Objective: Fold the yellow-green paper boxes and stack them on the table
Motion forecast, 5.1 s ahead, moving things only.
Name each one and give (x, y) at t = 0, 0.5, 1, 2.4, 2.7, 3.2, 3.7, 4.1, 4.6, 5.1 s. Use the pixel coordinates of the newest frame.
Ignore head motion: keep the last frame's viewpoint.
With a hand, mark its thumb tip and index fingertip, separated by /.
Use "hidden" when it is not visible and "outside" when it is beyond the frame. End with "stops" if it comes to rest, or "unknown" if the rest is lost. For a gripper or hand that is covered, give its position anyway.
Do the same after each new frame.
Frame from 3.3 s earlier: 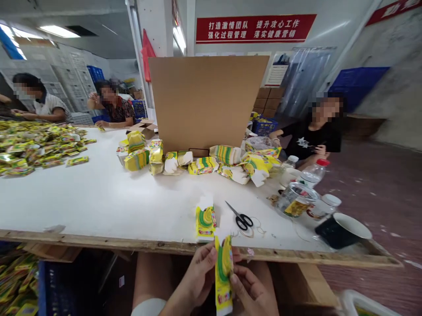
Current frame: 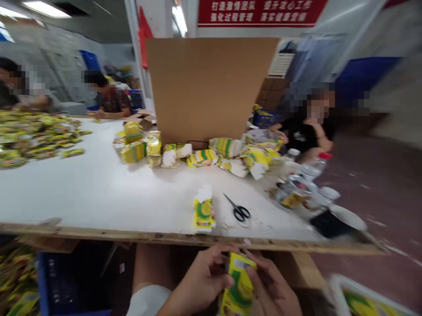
yellow-green paper box: (239, 284) outside outside hidden hidden hidden hidden hidden hidden hidden
yellow-green paper box: (204, 212) (204, 213) (204, 209) (220, 258) (219, 255) (224, 251) (229, 279) (235, 278) (231, 277) (266, 291)
left hand: (242, 282)/(241, 252) (206, 226)/(204, 208) (201, 224)/(203, 218) (207, 245)/(225, 241) (214, 245)/(223, 240) (220, 249)/(210, 227) (225, 268)/(223, 243) (231, 276)/(226, 238) (228, 267)/(230, 240) (238, 274)/(240, 254)
right hand: (247, 267)/(243, 255) outside outside (232, 262)/(229, 257) (232, 262)/(229, 256) (231, 261)/(228, 265) (239, 257)/(232, 250) (249, 254)/(243, 242) (234, 256)/(234, 240) (286, 278)/(284, 268)

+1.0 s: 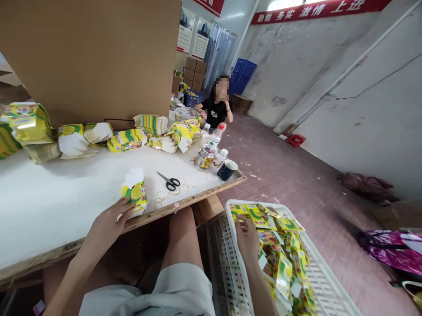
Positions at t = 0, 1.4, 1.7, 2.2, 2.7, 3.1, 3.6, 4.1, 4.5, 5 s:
yellow-green paper box: (134, 194) (147, 231) (146, 229) (151, 224) (153, 244) (158, 240) (155, 241) (181, 235) (267, 232) (267, 232)
yellow-green paper box: hidden (131, 195) (131, 195) (131, 195) (131, 195) (131, 195) (131, 195) (131, 195) (134, 196) (142, 194)
left hand: (130, 210)/(134, 203) (125, 229)/(148, 215) (135, 225)/(147, 215) (145, 224)/(136, 209) (146, 238)/(147, 218) (153, 241)/(151, 212) (151, 235)/(155, 212) (163, 235)/(166, 219) (139, 208)/(131, 187) (137, 230)/(140, 211)
right hand: (235, 217)/(234, 217) (155, 229)/(156, 226) (156, 228)/(157, 225) (156, 228)/(156, 232) (161, 222)/(157, 219) (169, 215)/(166, 208) (158, 223)/(160, 210) (195, 218)/(196, 212) (250, 234)/(257, 239) (182, 211)/(168, 216)

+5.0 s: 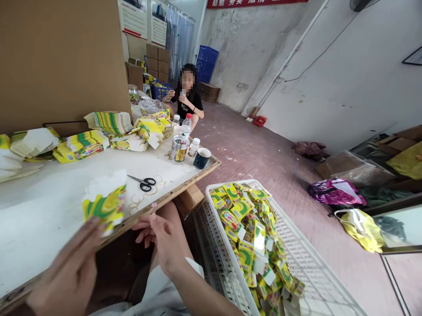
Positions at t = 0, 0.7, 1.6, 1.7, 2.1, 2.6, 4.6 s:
yellow-green paper box: (105, 205) (129, 239) (144, 243) (146, 244) (146, 246) (150, 253) hidden
yellow-green paper box: hidden (96, 208) (96, 208) (96, 208) (96, 208) (96, 208) (105, 207)
left hand: (104, 247)/(101, 226) (128, 246)/(132, 228) (142, 237)/(149, 235) (144, 237)/(149, 237) (143, 247)/(140, 225) (147, 251)/(141, 221) (104, 243)/(107, 227)
right hand: (152, 213)/(139, 222) (139, 242)/(143, 239) (147, 238)/(147, 232) (148, 237)/(147, 244) (154, 233)/(153, 219) (159, 225)/(155, 216) (147, 217)/(135, 226)

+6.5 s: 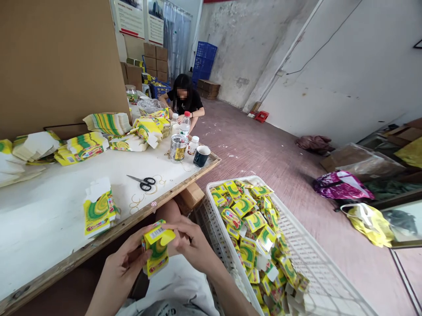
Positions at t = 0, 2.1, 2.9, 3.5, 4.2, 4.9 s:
yellow-green paper box: (98, 210) (144, 215) (150, 247) (152, 253) (157, 236) (161, 255)
left hand: (153, 252)/(153, 231) (138, 265)/(139, 251) (145, 249)/(155, 234) (149, 242)/(155, 235) (155, 241)/(149, 222) (158, 250)/(159, 229)
right hand: (167, 240)/(161, 229) (151, 223)/(143, 227) (160, 234)/(162, 222) (160, 240)/(159, 234) (162, 235)/(162, 232) (172, 230)/(164, 228)

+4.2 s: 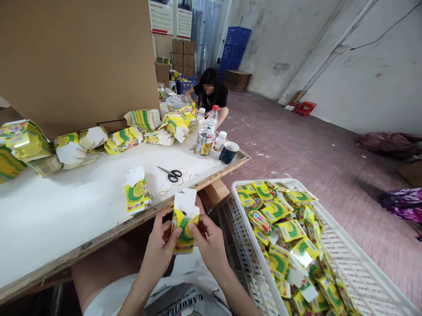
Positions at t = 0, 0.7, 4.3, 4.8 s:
yellow-green paper box: (185, 225) (191, 242) hidden hidden
white plastic basket of boxes: (297, 248) (297, 248) (301, 217) (299, 216)
left hand: (184, 229)/(178, 211) (187, 237)/(188, 218) (245, 251)/(255, 256) (222, 227)/(233, 232)
right hand: (190, 224)/(190, 221) (202, 221)/(193, 218) (260, 241)/(262, 242) unknown

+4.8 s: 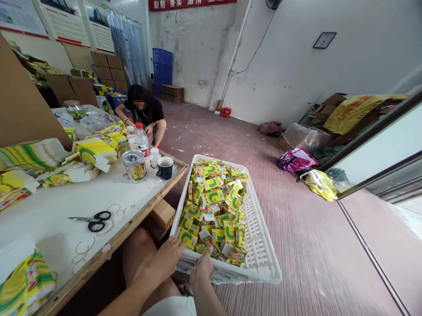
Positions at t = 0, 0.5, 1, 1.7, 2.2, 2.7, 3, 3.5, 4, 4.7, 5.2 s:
yellow-green paper box: (24, 281) (24, 281) (24, 281) (24, 281) (29, 280) outside outside outside outside outside (172, 236)
white plastic basket of boxes: (222, 216) (216, 219) (220, 224) (181, 239) (73, 281) stops
left hand: (172, 255)/(185, 253) (186, 262)/(193, 252) (180, 261)/(192, 254) (138, 275)/(151, 260) outside/(30, 304) outside outside outside outside outside/(41, 315) (46, 315)/(35, 285)

